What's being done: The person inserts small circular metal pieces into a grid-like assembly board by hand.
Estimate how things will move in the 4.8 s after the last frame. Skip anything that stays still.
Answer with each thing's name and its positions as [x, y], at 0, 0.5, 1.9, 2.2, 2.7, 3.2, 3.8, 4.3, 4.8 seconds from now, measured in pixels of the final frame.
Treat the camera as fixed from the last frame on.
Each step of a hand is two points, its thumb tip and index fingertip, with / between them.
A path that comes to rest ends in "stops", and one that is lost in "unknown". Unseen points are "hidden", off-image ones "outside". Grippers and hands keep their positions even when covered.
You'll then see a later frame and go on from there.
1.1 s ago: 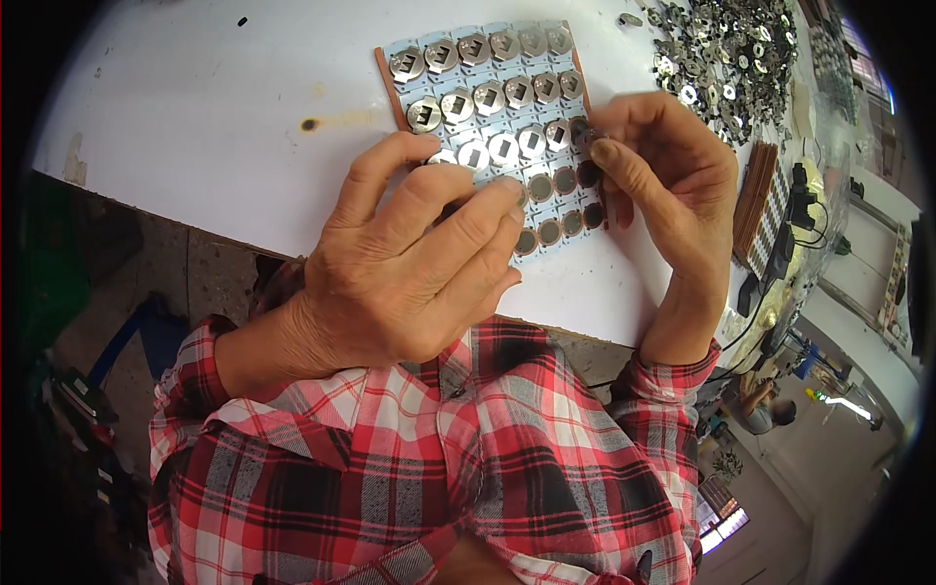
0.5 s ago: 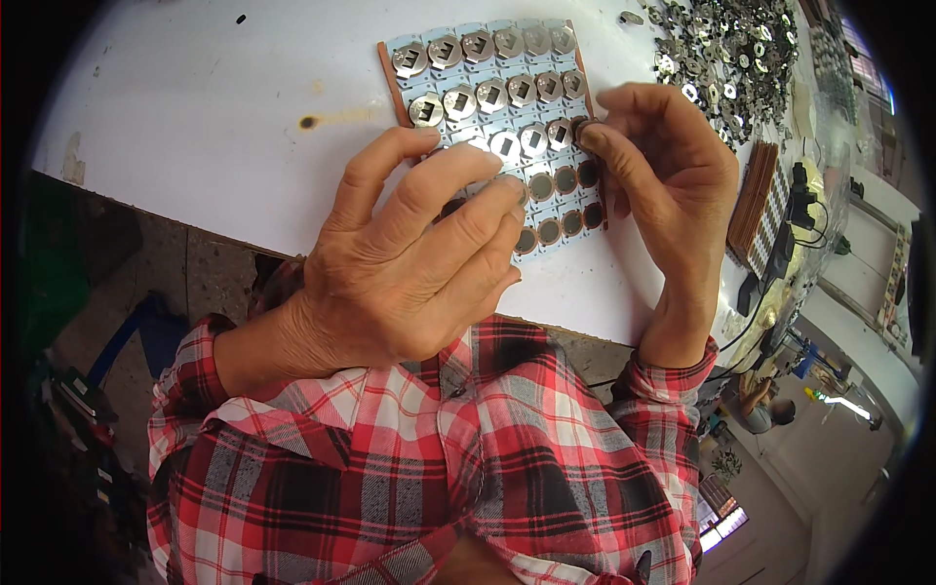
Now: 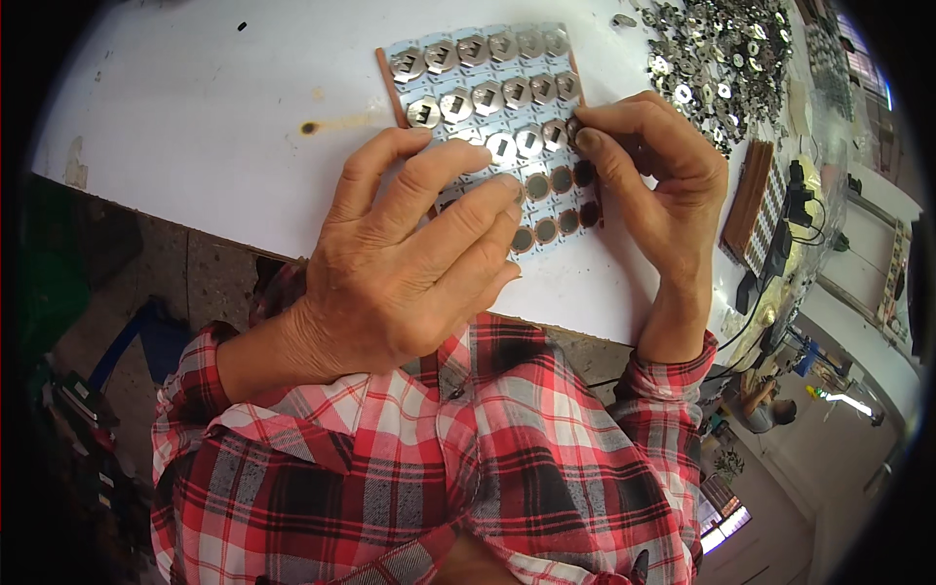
light blue grid assembly board: [496, 142] [484, 104] [541, 111] [548, 112] [528, 112] [545, 108] [540, 109] [544, 108] [548, 106]
small round metal piece: [576, 130] [598, 90] stops
small round metal piece: hidden [637, 108] [504, 172] [516, 169] [507, 169] stops
small round metal piece: hidden hidden hidden hidden hidden [655, 136] [563, 159] [536, 169] [565, 150]
left hand: [488, 269]/[503, 215] [473, 231]/[495, 172] [476, 136]/[503, 78] [470, 135]/[498, 81] [502, 121]/[526, 96] [522, 124]/[550, 101] [495, 116]/[520, 85] unknown
right hand: [591, 137]/[587, 112] [640, 124]/[639, 102] [527, 169]/[525, 150] [533, 171]/[528, 150] [582, 156]/[577, 132] [661, 143]/[663, 127] [582, 154]/[562, 135] [561, 165]/[550, 152] [567, 155]/[559, 136]

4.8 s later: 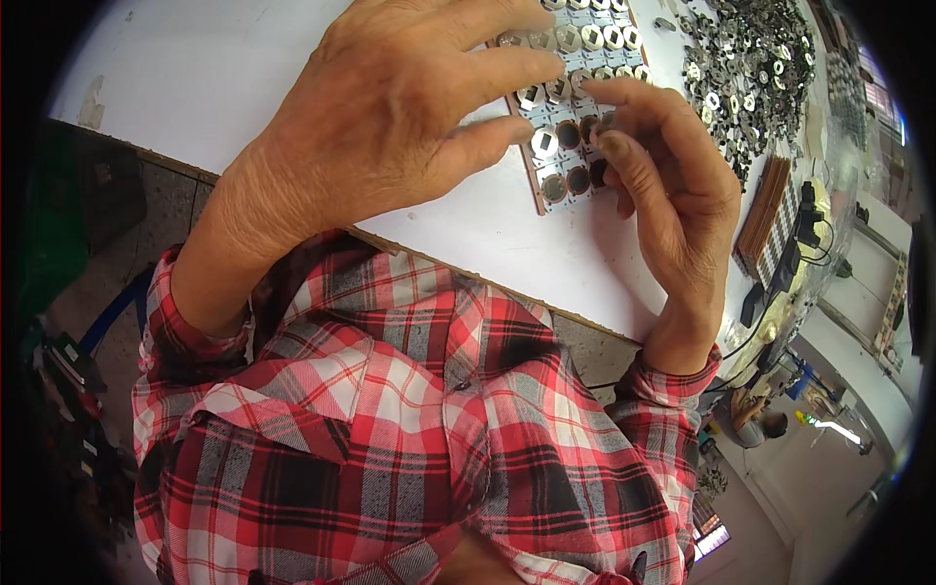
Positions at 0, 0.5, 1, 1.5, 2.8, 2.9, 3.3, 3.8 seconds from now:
small round metal piece: [604, 127] [570, 137] [566, 135] [565, 150] stops
small round metal piece: hidden hidden hidden hidden [693, 116] [704, 116] [610, 143] [598, 151]
left hand: [504, 109]/[540, 53] [524, 100]/[560, 57] [489, 117]/[518, 54] [504, 147]/[545, 77] [534, 133]/[585, 74] [541, 131]/[594, 76] [550, 110]/[597, 75] [517, 126]/[548, 68]
right hand: [602, 137]/[595, 117] [582, 131]/[577, 116] [575, 143]/[575, 125] [586, 155]/[579, 142] [702, 114]/[689, 113] [714, 114]/[696, 110] [623, 138]/[610, 119] [609, 151]/[599, 141]

